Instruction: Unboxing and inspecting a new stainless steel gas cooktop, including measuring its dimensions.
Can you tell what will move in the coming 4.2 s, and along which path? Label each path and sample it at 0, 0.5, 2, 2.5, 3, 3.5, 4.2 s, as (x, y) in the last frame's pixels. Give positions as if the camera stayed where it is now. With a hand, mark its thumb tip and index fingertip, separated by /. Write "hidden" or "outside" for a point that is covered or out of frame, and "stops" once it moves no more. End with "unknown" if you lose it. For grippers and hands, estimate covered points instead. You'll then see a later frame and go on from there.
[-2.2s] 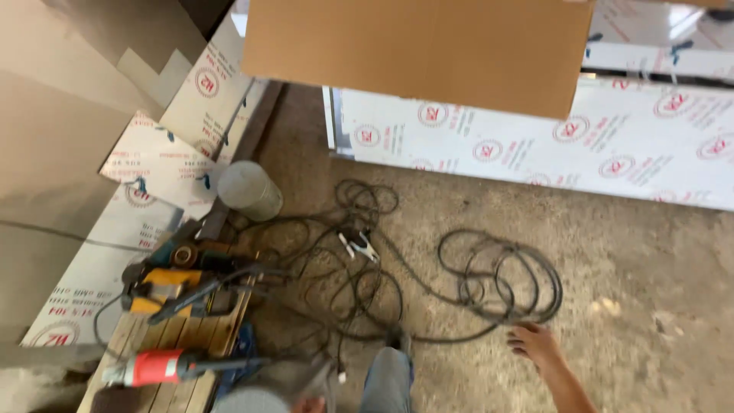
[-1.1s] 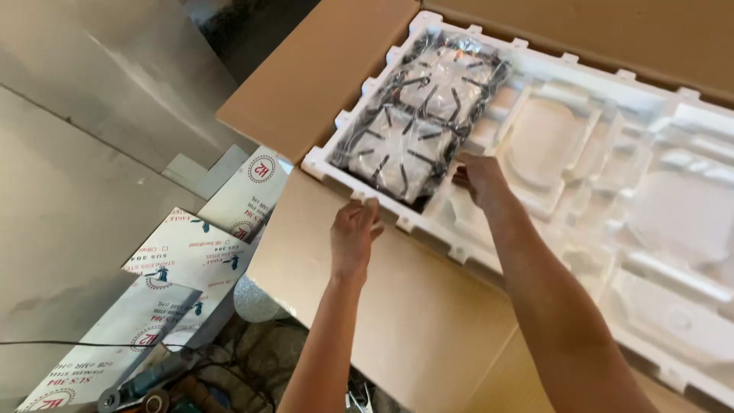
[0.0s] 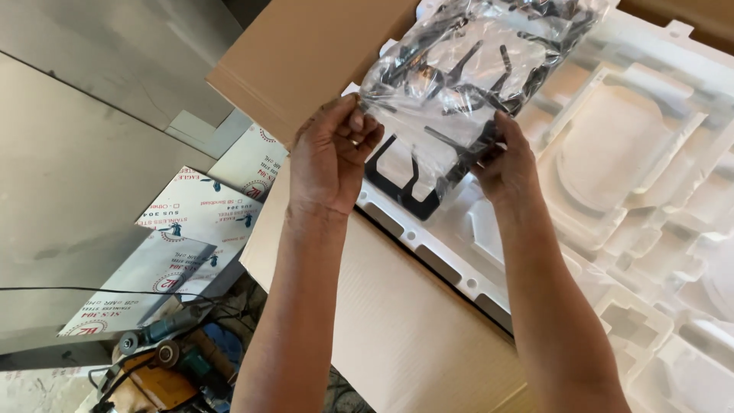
black burner grate in plastic wrap: (470, 86) (469, 99) (365, 401) outside outside outside outside
left hand: (346, 108)/(351, 115) (358, 208)/(369, 214) outside outside outside outside outside
right hand: (498, 122)/(491, 133) (505, 122)/(491, 127) outside/(460, 365) outside outside outside outside

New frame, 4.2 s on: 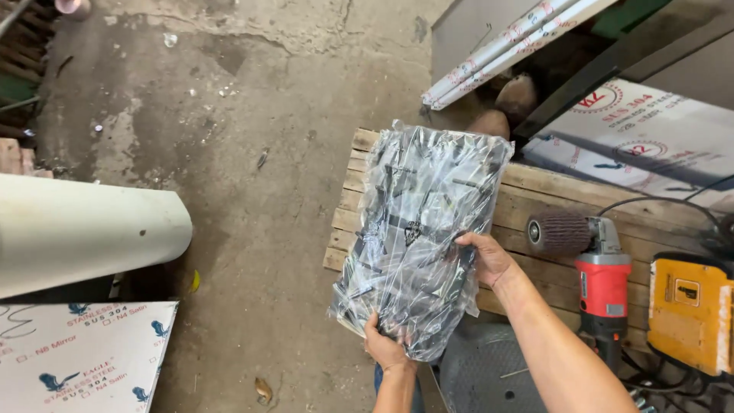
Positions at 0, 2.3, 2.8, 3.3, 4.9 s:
left hand: (371, 317)/(385, 310) outside unknown
right hand: (459, 240)/(446, 236) outside outside outside unknown

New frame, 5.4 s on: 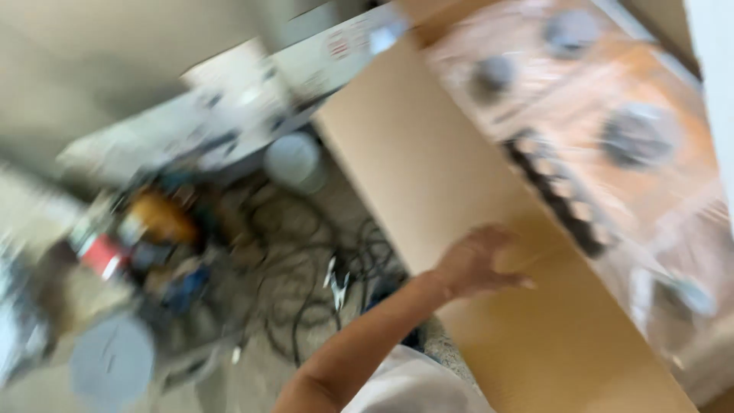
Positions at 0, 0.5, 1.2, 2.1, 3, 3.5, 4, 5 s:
stainless steel gas cooktop in plastic wrap: (614, 161) (614, 161) (614, 161) (614, 161) (614, 161) (614, 161) (614, 161) (471, 109)
left hand: (521, 283)/(507, 232) outside outside outside unknown

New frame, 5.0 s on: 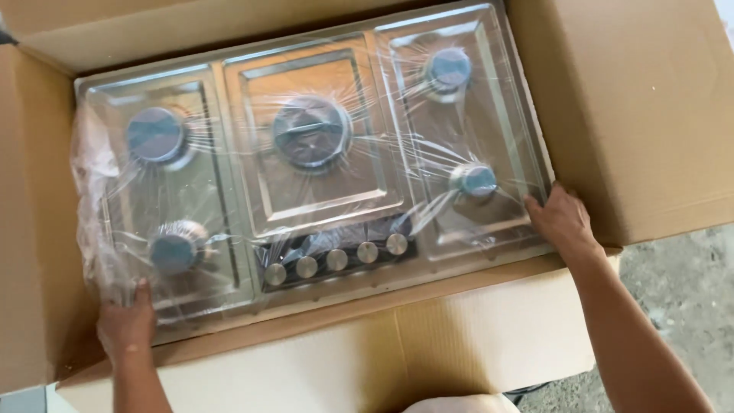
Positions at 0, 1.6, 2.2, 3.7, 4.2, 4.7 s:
stainless steel gas cooktop in plastic wrap: (315, 166) (306, 165) (296, 148) (325, 156) (344, 172) (362, 187)
left hand: (152, 282)/(122, 299) (251, 273)/(234, 274) (440, 249)/(415, 250) (450, 289)/(438, 267) (239, 278)/(207, 282) (170, 303)/(158, 339)
right hand: (526, 199)/(551, 190) (524, 184)/(530, 192) (485, 195)/(496, 198) (518, 216)/(547, 209) unknown

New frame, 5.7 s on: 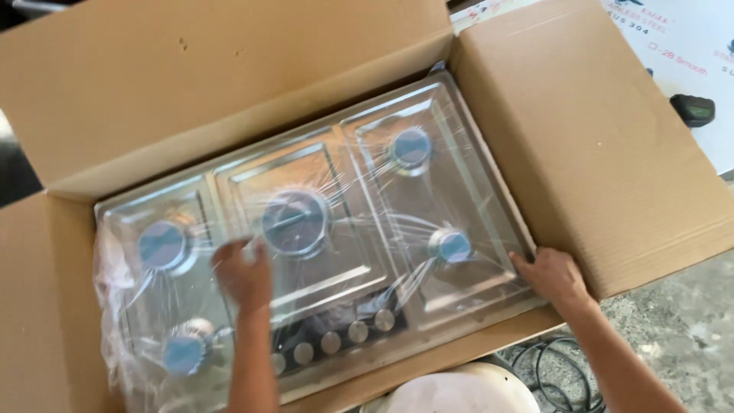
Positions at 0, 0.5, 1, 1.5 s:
stainless steel gas cooktop in plastic wrap: (307, 255) (261, 260) (264, 275) (279, 272)
left hand: (252, 246)/(241, 246) (400, 110)/(382, 94) (393, 112)/(377, 110) (394, 108)/(373, 102)
right hand: (510, 255)/(537, 269) (457, 263)/(469, 241) (459, 210)/(479, 175) (460, 211)/(477, 174)

